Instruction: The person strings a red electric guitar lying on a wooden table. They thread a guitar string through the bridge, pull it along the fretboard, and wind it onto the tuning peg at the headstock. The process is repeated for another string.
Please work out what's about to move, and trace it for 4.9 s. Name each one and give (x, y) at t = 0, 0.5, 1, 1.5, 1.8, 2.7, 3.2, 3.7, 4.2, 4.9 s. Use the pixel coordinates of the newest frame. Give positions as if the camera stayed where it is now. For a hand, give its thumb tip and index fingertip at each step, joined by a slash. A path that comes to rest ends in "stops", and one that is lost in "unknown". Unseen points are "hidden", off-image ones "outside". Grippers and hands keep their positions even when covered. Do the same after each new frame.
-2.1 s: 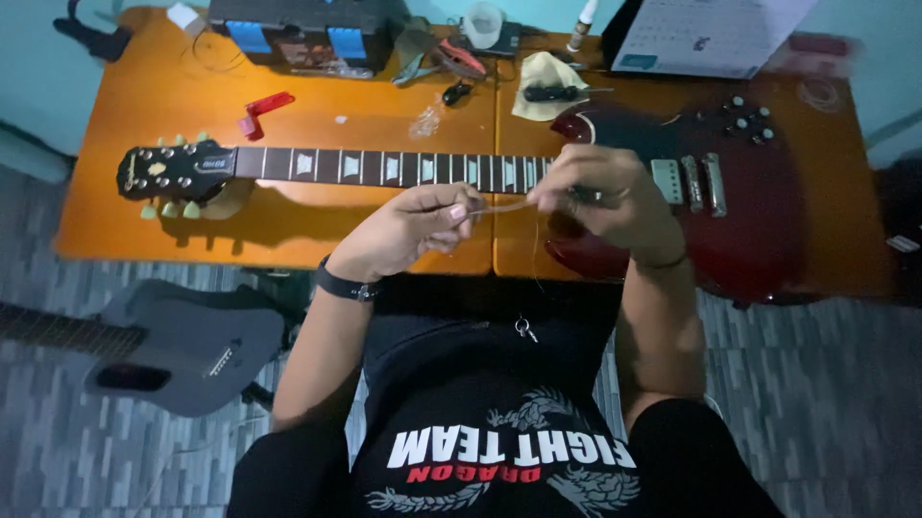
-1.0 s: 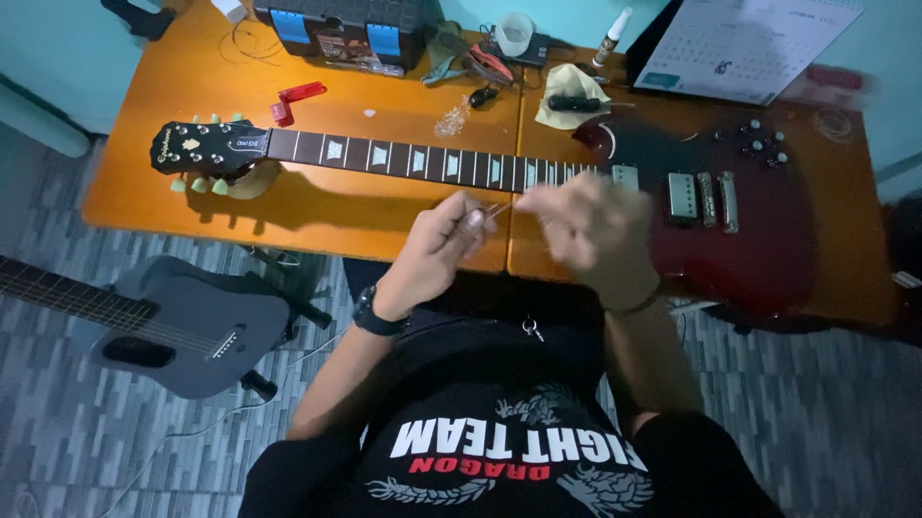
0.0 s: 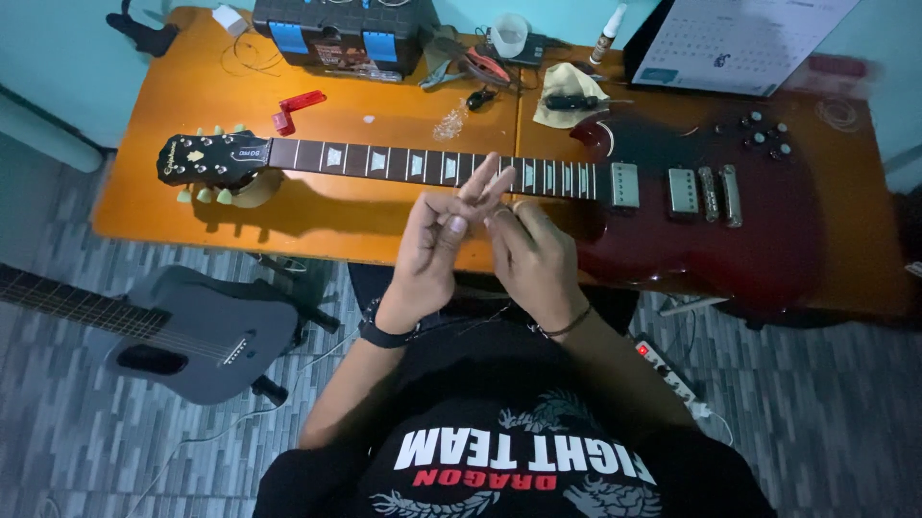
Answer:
coiled metal guitar string: (478, 204) (488, 210) (472, 221) (461, 217) (466, 219) (463, 202) (512, 213) (515, 235) (494, 221) (495, 211)
left hand: (462, 218)/(473, 221) (491, 234)/(501, 232) (454, 224)/(465, 223) (447, 236)/(457, 238) (463, 234)/(472, 241) (448, 203)/(457, 202) (504, 233)/(502, 226) (505, 239)/(518, 239) (474, 222)/(484, 228) (490, 230)/(487, 226)
right hand: (487, 224)/(489, 222) (512, 232)/(511, 231) (513, 212)/(507, 197) (498, 223)/(499, 219) (493, 250)/(505, 248) (478, 254)/(482, 234) (502, 247)/(505, 236) (517, 239)/(517, 226) (559, 204)/(561, 195) (505, 249)/(495, 245)

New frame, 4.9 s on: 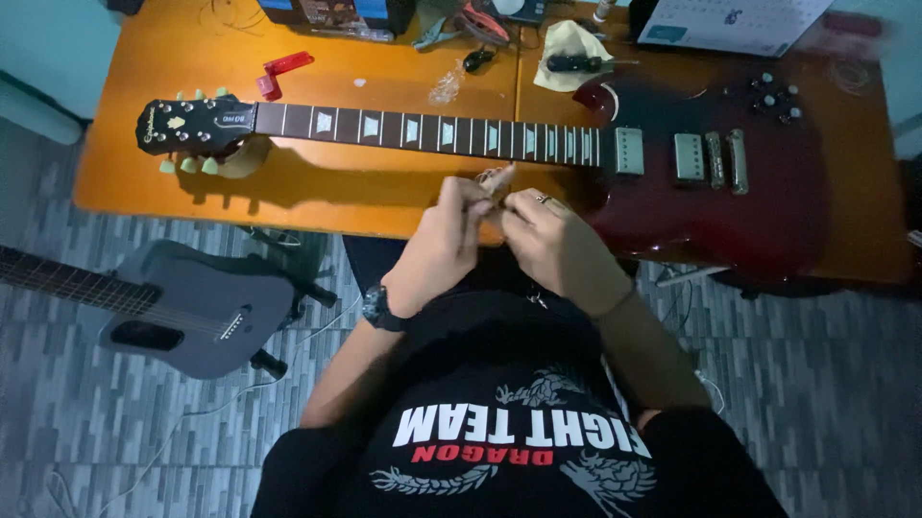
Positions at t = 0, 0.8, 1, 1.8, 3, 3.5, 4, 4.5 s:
coiled metal guitar string: (491, 183) (499, 206) (500, 202) (494, 202) (483, 203) (499, 195) (508, 189) (506, 189)
left hand: (486, 203)/(483, 198) (487, 199)/(491, 206) (494, 205)/(494, 207) (475, 207)/(476, 209) (485, 210)/(485, 202) (488, 213)/(495, 206) (502, 218)/(498, 195) (507, 211)/(501, 201)
right hand: (501, 222)/(492, 219) (516, 197)/(518, 197) (517, 192)/(519, 190) (514, 189)/(513, 186) (501, 198)/(505, 197) (524, 177)/(527, 177) (539, 173)/(540, 173) (535, 176)/(540, 179)

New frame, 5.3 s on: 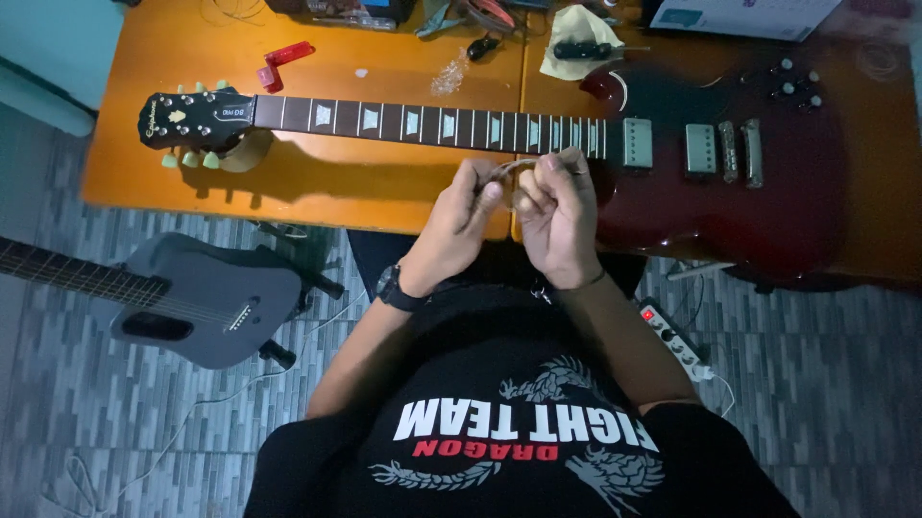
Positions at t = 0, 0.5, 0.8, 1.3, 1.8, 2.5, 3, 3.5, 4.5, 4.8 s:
coiled metal guitar string: (511, 176) (522, 183) (501, 184) (499, 192) (499, 184) (513, 203) (491, 194) (484, 216) (488, 189) (473, 180)
left hand: (497, 182)/(499, 183) (506, 216)/(492, 220) (501, 207)/(493, 205) (499, 217)/(480, 216) (484, 191)/(500, 185) (504, 235)/(515, 222) (489, 206)/(469, 209) (478, 185)/(462, 192) (480, 195)/(463, 203) (457, 172)/(449, 187)
right hand: (549, 160)/(554, 166) (546, 161)/(545, 159) (530, 172)/(530, 172) (531, 178)/(530, 182) (532, 170)/(531, 169) (540, 168)/(546, 171) (524, 178)/(527, 181) (501, 238)/(494, 221) (505, 194)/(518, 177) (496, 193)/(494, 183)

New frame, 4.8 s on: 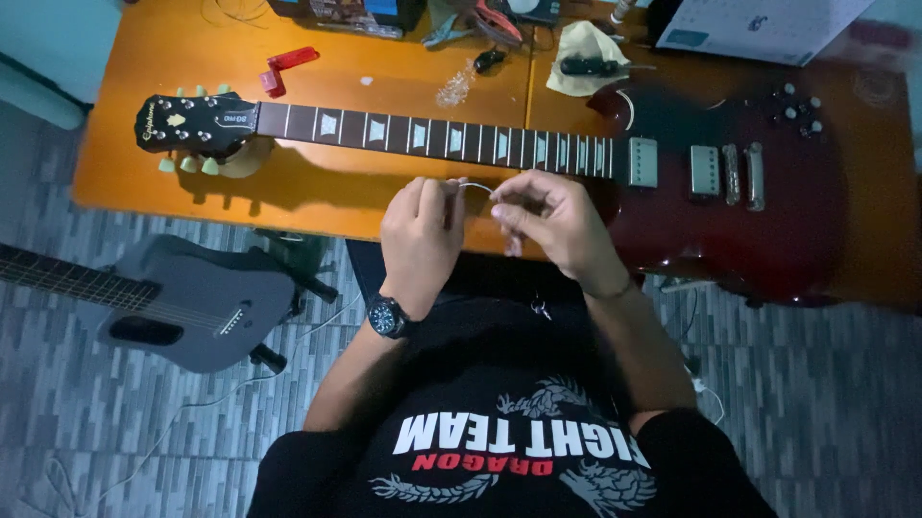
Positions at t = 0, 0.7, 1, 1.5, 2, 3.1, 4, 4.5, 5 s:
coiled metal guitar string: (477, 191) (372, 123) (368, 112) (399, 111) (376, 90) hidden outside stops
thin metal guitar string: hidden hidden hidden hidden hidden hidden (183, 95) (160, 90) (156, 92)
left hand: (461, 183)/(453, 197) (313, 96)/(310, 107) (283, 96)/(284, 113) (340, 117)/(335, 130) (312, 70)/(300, 81) outside (163, 88)/(171, 99) (144, 71)/(142, 73) (145, 80)/(150, 74)
right hand: (499, 205)/(497, 195) (349, 154)/(330, 128) (353, 119)/(353, 94) (352, 98)/(361, 90) (327, 87)/(338, 79) (380, 93)/(379, 81) (205, 107)/(194, 91) (191, 99)/(181, 97) (196, 94)/(175, 104)

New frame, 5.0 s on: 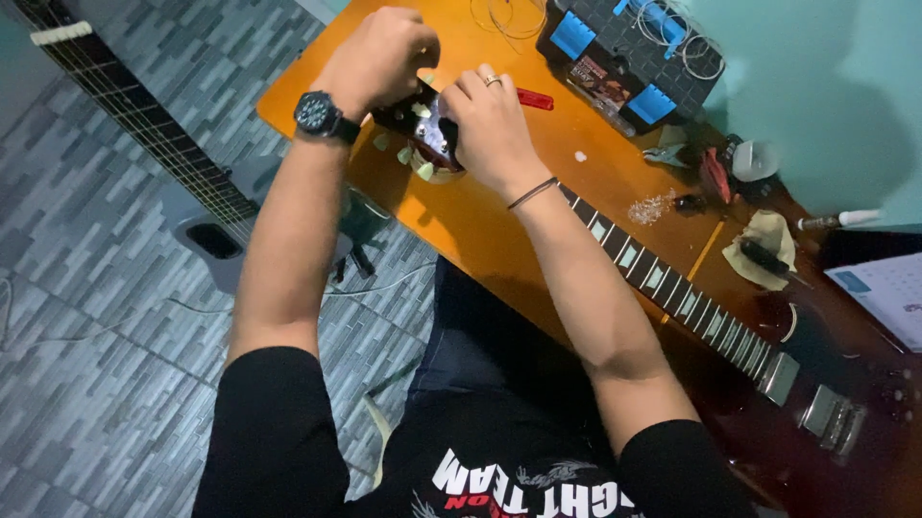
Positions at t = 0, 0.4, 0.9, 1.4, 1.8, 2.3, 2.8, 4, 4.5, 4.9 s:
thin metal guitar string: (431, 83) (456, 102) (582, 237) (779, 300) (899, 399) (902, 455) (912, 471) (895, 482) (875, 447) (893, 468)
left hand: (419, 60)/(428, 59) (427, 94)/(437, 88) (576, 245)/(583, 243) (587, 50)/(585, 57) (916, 445)/outside (875, 424)/(879, 426) (877, 433)/(877, 431) (885, 439)/(882, 434) (851, 444)/(882, 427) (836, 447)/(879, 424)
right hand: (471, 113)/(449, 113) (483, 159)/(473, 133) (591, 239)/(603, 216) (873, 418)/(865, 405) (866, 412)/(867, 406) (904, 475)/(903, 456) outside outside (892, 476)/(895, 451) outside

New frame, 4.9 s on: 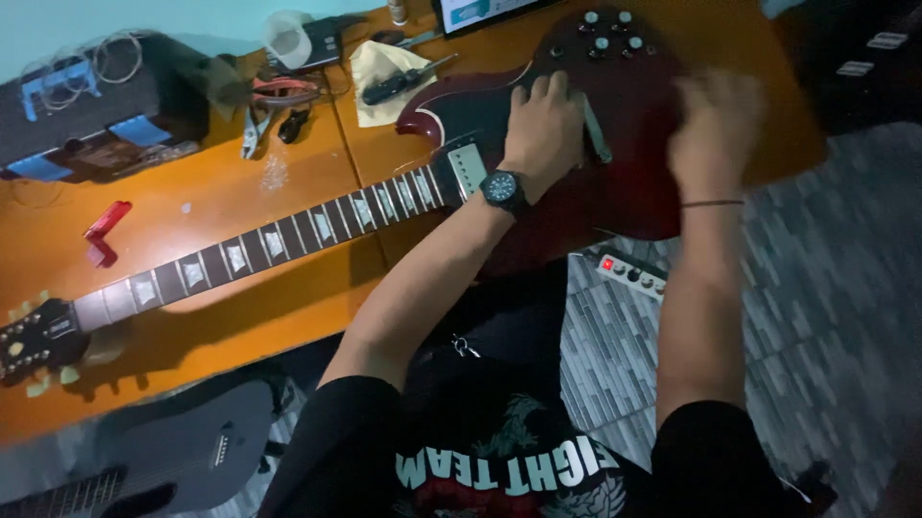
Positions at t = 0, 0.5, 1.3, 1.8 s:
thin metal guitar string: (634, 112) (610, 117) (631, 104) (603, 115)
left hand: (578, 153)/(575, 100) (573, 119)/(574, 107) (574, 128)/(569, 106) (577, 114)/(569, 108)
right hand: (698, 124)/(685, 80) (631, 131)/(615, 93) (692, 110)/(661, 81) (638, 130)/(607, 93)

